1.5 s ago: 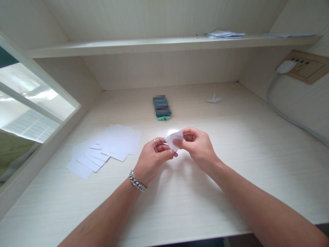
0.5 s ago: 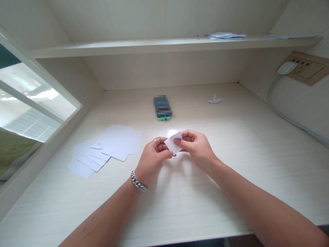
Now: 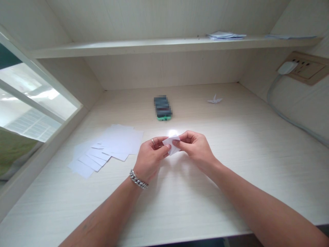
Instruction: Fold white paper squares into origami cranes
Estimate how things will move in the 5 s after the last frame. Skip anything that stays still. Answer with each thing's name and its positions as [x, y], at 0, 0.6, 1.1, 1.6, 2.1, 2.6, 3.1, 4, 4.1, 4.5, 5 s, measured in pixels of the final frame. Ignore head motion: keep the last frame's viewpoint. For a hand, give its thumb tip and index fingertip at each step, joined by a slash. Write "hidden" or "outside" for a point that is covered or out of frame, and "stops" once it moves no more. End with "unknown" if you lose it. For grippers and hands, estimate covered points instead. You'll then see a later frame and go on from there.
left hand: [175, 146]/[173, 140] [173, 148]/[172, 139] [170, 145]/[170, 142] [172, 145]/[167, 139] [175, 146]/[169, 152] [171, 145]/[168, 137] [174, 145]/[171, 146] [170, 145]/[168, 151] [172, 146]/[170, 152] [173, 141]/[170, 143] [171, 142]/[169, 145]
right hand: [174, 142]/[176, 142] [175, 140]/[177, 140] [177, 142]/[175, 141] [174, 145]/[176, 140] [175, 141]/[178, 132] [174, 142]/[175, 149] [175, 139]/[175, 146] [174, 143]/[170, 150] [171, 148]/[170, 151] [174, 142]/[172, 145] [174, 143]/[169, 150]

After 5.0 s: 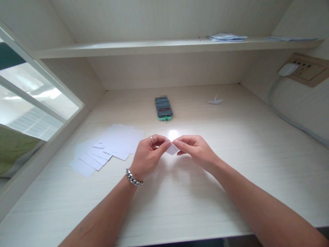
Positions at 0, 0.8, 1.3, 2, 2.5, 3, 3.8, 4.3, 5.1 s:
left hand: [172, 143]/[170, 145] [173, 146]/[170, 144] [172, 148]/[168, 145] [173, 146]/[161, 144] [174, 145]/[169, 146] [171, 143]/[167, 133] [169, 147]/[169, 137] [170, 147]/[170, 137] [172, 140]/[169, 140]
right hand: [175, 143]/[170, 150] [176, 148]/[172, 150] [177, 149]/[172, 150] [175, 147]/[171, 144] [177, 146]/[173, 146] [178, 146]/[172, 148] [184, 143]/[182, 147] [180, 144]/[175, 144] [176, 138]/[175, 138]

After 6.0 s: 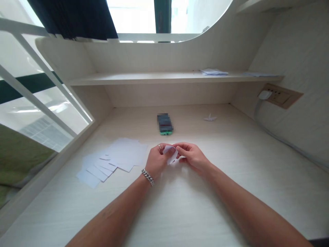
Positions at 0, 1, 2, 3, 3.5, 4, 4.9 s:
left hand: [177, 148]/[175, 150] [177, 154]/[175, 153] [181, 161]/[174, 146] [182, 161]/[176, 147] [183, 169]/[177, 147] [179, 159]/[175, 148] [178, 157]/[179, 151]
right hand: [176, 148]/[172, 148] [174, 156]/[172, 151] [178, 149]/[176, 147] [177, 150]/[177, 149] [178, 150]/[177, 149] [177, 152]/[176, 149] [178, 154]/[179, 150]

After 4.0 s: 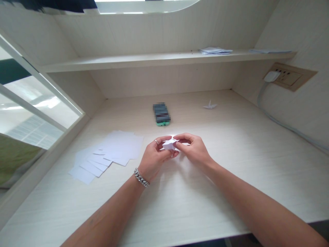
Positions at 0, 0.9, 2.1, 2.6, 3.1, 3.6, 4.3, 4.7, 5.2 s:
left hand: [176, 151]/[172, 139] [175, 149]/[175, 143] [173, 142]/[170, 145] [173, 142]/[170, 144] [172, 143]/[167, 143] [174, 143]/[171, 146] [172, 142]/[170, 143] [170, 140]/[167, 144] [173, 143]/[171, 146]
right hand: [174, 144]/[173, 140] [175, 146]/[176, 141] [172, 144]/[171, 145] [172, 142]/[172, 145] [172, 142]/[170, 142] [172, 143]/[169, 145] [169, 151]/[170, 141] [167, 153]/[167, 144] [173, 144]/[172, 140]

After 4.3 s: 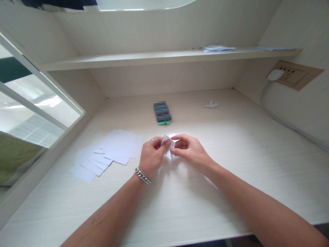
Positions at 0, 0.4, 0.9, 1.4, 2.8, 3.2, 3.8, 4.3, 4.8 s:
partly folded white origami paper: [169, 145] [166, 145] [168, 146] [175, 153] [176, 144] [174, 144] [174, 146] [173, 146] [177, 148]
left hand: [173, 141]/[171, 143] [171, 139]/[168, 143] [174, 142]/[172, 145] [182, 149]/[177, 156] [173, 142]/[174, 141] [174, 141]/[171, 143] [176, 143]/[173, 145] [176, 144]/[174, 146] [181, 149]/[178, 153]
right hand: [170, 151]/[171, 140] [167, 153]/[168, 143] [174, 143]/[173, 139] [175, 141]/[174, 144] [175, 142]/[174, 143] [174, 140]/[173, 146] [174, 140]/[170, 144] [174, 142]/[171, 146] [175, 141]/[174, 146]

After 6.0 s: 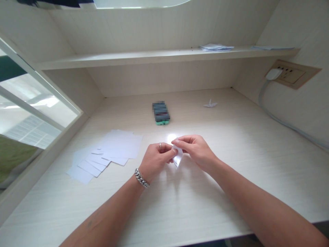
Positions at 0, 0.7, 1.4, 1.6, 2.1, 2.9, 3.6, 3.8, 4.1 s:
partly folded white origami paper: [177, 154] [178, 156] [180, 158] [181, 160] [179, 159] [180, 157] [175, 146] [176, 145] [176, 142]
left hand: [180, 151]/[177, 156] [180, 154]/[178, 159] [182, 157]/[179, 162] [183, 159]/[179, 164] [182, 158]/[178, 163] [181, 156]/[178, 161] [176, 146]/[173, 143] [176, 145]/[171, 142] [177, 146]/[176, 154]
right hand: [174, 142]/[173, 149] [175, 140]/[172, 146] [178, 145]/[180, 148] [180, 140]/[182, 146] [178, 146]/[180, 151] [176, 142]/[177, 149] [174, 143]/[174, 146] [174, 143]/[174, 144] [175, 140]/[175, 140]

